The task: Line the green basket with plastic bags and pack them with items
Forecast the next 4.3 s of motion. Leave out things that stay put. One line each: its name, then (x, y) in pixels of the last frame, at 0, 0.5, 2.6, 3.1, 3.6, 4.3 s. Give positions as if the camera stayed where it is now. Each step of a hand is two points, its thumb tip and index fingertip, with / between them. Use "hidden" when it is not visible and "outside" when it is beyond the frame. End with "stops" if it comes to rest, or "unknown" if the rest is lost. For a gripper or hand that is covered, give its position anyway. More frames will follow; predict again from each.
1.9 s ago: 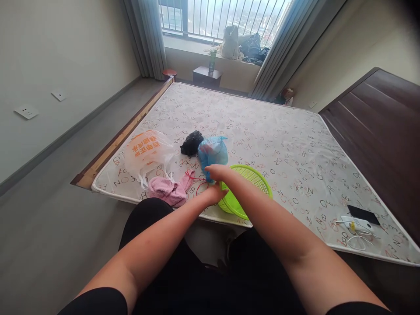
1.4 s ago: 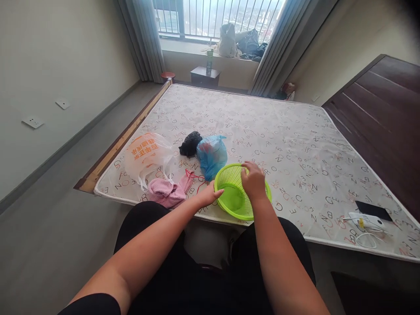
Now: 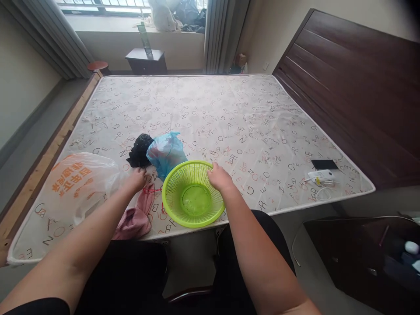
green plastic basket: (194, 193) (194, 193) (191, 193) (190, 197) (193, 207) (191, 202)
pink towel: (136, 217) (136, 217) hidden hidden (175, 189) (192, 209)
right hand: (209, 170)/(211, 165) (207, 169)/(211, 167) (203, 170)/(207, 167) (206, 173)/(206, 169) (208, 173)/(207, 166) (201, 190)/(199, 179)

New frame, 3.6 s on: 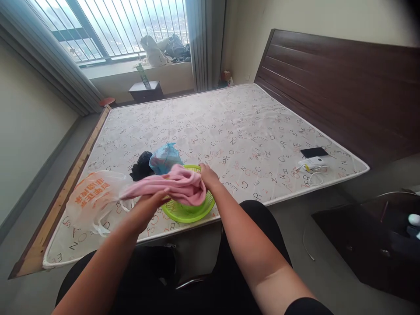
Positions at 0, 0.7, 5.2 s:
green plastic basket: (189, 201) (187, 197) (198, 224)
pink towel: (171, 186) (187, 203) (197, 218)
left hand: (170, 189)/(171, 179) (167, 194)/(164, 183) (178, 220)/(188, 204)
right hand: (198, 171)/(198, 166) (193, 185)/(191, 177) (197, 205)/(200, 200)

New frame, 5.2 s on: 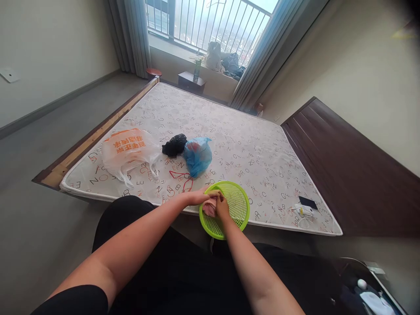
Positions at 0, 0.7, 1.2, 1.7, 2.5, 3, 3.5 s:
right hand: (216, 196)/(216, 194) (209, 204)/(211, 192) unknown

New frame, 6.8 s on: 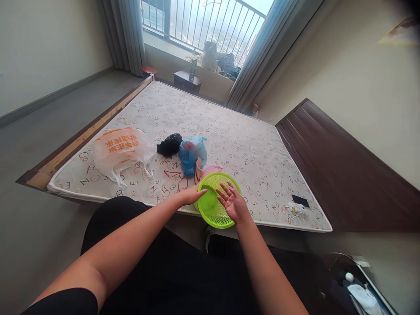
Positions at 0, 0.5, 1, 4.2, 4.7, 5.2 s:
green plastic basket: (219, 200) (219, 201) (220, 200) (214, 175) (210, 172) hidden
left hand: (209, 190)/(211, 182) (208, 191)/(211, 185) (209, 191)/(210, 182) (199, 180)/(198, 171) (151, 165)/(148, 168) (156, 173)/(153, 172)
right hand: (229, 187)/(228, 181) (236, 194)/(236, 192) (232, 206)/(233, 201) (228, 180)/(233, 171) (225, 175)/(227, 171) unknown

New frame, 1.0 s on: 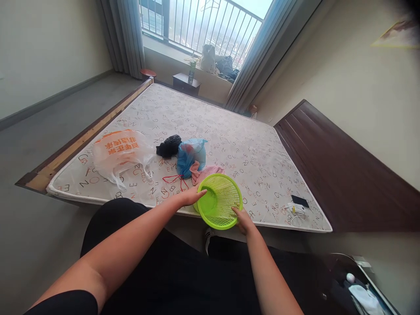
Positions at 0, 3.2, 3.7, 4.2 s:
green plastic basket: (219, 201) (214, 176) (210, 173) hidden
left hand: (209, 192)/(210, 183) (199, 181)/(197, 172) (150, 166)/(147, 170) (156, 175)/(152, 174)
right hand: (232, 207)/(233, 202) (228, 181)/(232, 172) (224, 176)/(226, 172) unknown

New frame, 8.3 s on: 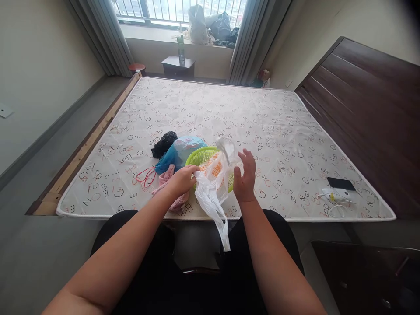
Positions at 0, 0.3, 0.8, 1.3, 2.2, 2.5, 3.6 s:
left hand: (195, 177)/(201, 174) (199, 179)/(204, 176) (214, 206)/(230, 188) (204, 186)/(208, 184) (208, 187)/(203, 173) (204, 184)/(205, 177) (178, 163)/(172, 162)
right hand: (236, 168)/(238, 154) (225, 170)/(233, 154) (246, 164)/(245, 164) (243, 164)/(246, 165) (237, 166)/(242, 168) (237, 166)/(241, 170) (246, 164)/(248, 164)

